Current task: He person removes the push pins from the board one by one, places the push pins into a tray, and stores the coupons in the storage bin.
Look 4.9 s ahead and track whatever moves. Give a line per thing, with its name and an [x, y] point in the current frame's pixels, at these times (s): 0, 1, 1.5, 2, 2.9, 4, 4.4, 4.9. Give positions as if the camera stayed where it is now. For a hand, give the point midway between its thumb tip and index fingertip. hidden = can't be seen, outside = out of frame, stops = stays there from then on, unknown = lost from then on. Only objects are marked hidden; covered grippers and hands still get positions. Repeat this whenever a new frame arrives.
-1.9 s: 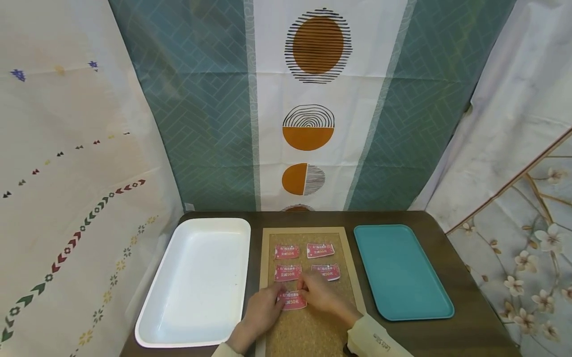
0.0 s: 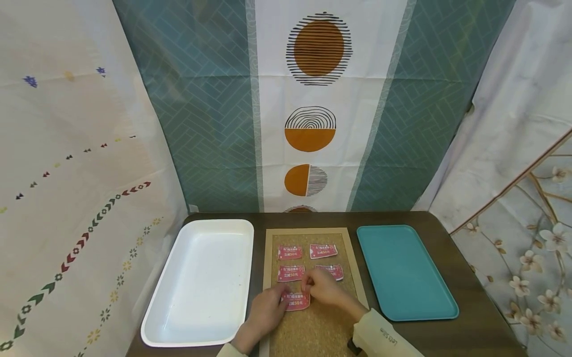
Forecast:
pink coupon: [296, 300] [292, 292] [291, 285] [284, 280] [267, 272] [244, 269] [238, 270] [233, 280]
small push pin: [302, 289] [307, 282] [316, 277] [323, 273] [345, 270] [369, 270] [374, 270] [378, 275]
left hand: [288, 297] [283, 288] [281, 280] [272, 276] [255, 268] [231, 268] [225, 268] [220, 278]
right hand: [302, 290] [305, 283] [314, 279] [322, 276] [343, 270] [366, 270] [372, 270] [378, 274]

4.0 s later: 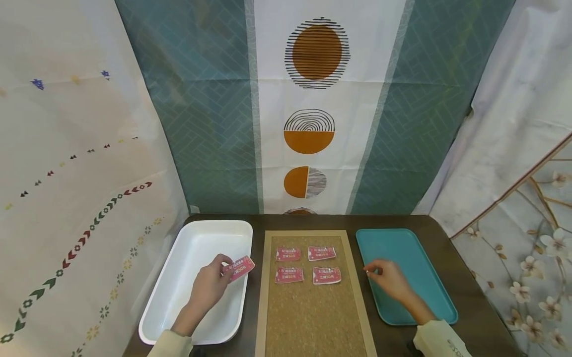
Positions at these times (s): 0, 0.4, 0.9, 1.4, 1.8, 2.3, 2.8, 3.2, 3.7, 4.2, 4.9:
pink coupon: [240, 269] [234, 269] [229, 279] [229, 284] [229, 289] [225, 295] [222, 299] stops
small push pin: [366, 273] [372, 273] [376, 278] [377, 283] [377, 284] [377, 284] hidden hidden hidden hidden [376, 282]
left hand: [229, 268] [222, 268] [217, 278] [218, 284] [217, 286] [215, 293] [218, 280] [230, 268] [249, 264] [263, 264] [273, 268]
right hand: [363, 273] [370, 273] [376, 278] [376, 283] [375, 284] [376, 284] [374, 282] [362, 272] [343, 266] [331, 264] [314, 266]

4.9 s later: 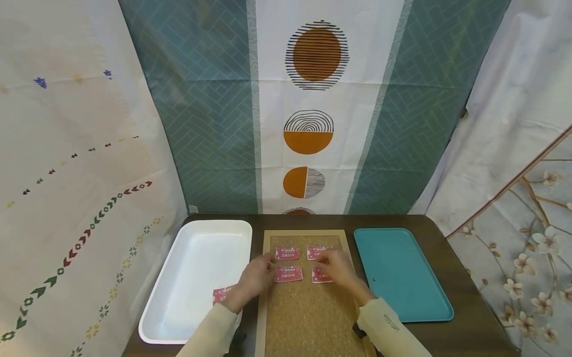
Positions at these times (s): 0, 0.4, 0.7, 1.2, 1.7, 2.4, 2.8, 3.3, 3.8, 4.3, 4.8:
right hand: [313, 265] [302, 264] [295, 267] [290, 268] stops

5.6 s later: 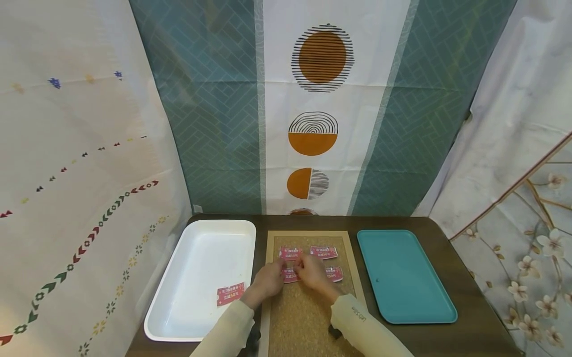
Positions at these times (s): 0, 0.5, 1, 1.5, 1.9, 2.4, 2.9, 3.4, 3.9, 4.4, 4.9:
pink coupon: [290, 275] [291, 273] [291, 269] [290, 266] [285, 264] [282, 260] [276, 258] [269, 256] [260, 257] [252, 258] [246, 260]
small push pin: [294, 267] [298, 267] [303, 265] [311, 265] [320, 265] [332, 264] [338, 264] [342, 265] [350, 265] [358, 267] [362, 268]
left hand: [283, 272] [282, 270] [280, 265] [279, 262] [274, 261] [273, 259] [266, 257] [258, 256] [250, 258] [242, 259] [235, 261]
right hand: [293, 268] [296, 267] [300, 266] [309, 267] [318, 267] [329, 265] [336, 264] [340, 264] [349, 265] [357, 266] [360, 266]

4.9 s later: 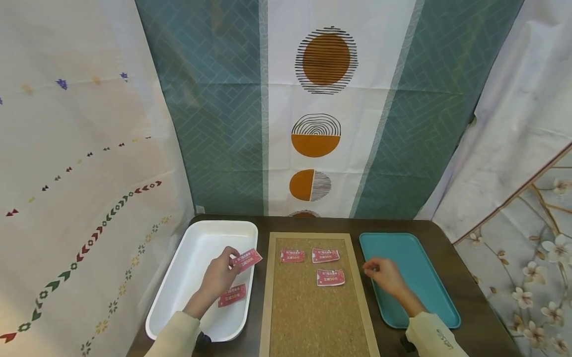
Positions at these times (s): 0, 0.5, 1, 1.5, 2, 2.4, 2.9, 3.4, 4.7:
pink coupon: [248, 261] [242, 262] [237, 267] [235, 272] [235, 279] [235, 282] [235, 283] [235, 284] hidden
small push pin: [364, 271] [368, 271] [372, 272] [376, 274] [378, 276] [378, 277] [378, 279] hidden hidden
left hand: [237, 262] [231, 265] [226, 269] [224, 273] [225, 280] [225, 282] [224, 284] [226, 274] [259, 257]
right hand: [362, 269] [367, 270] [370, 271] [374, 273] [376, 275] [377, 278] [376, 280] [374, 275] [333, 267]

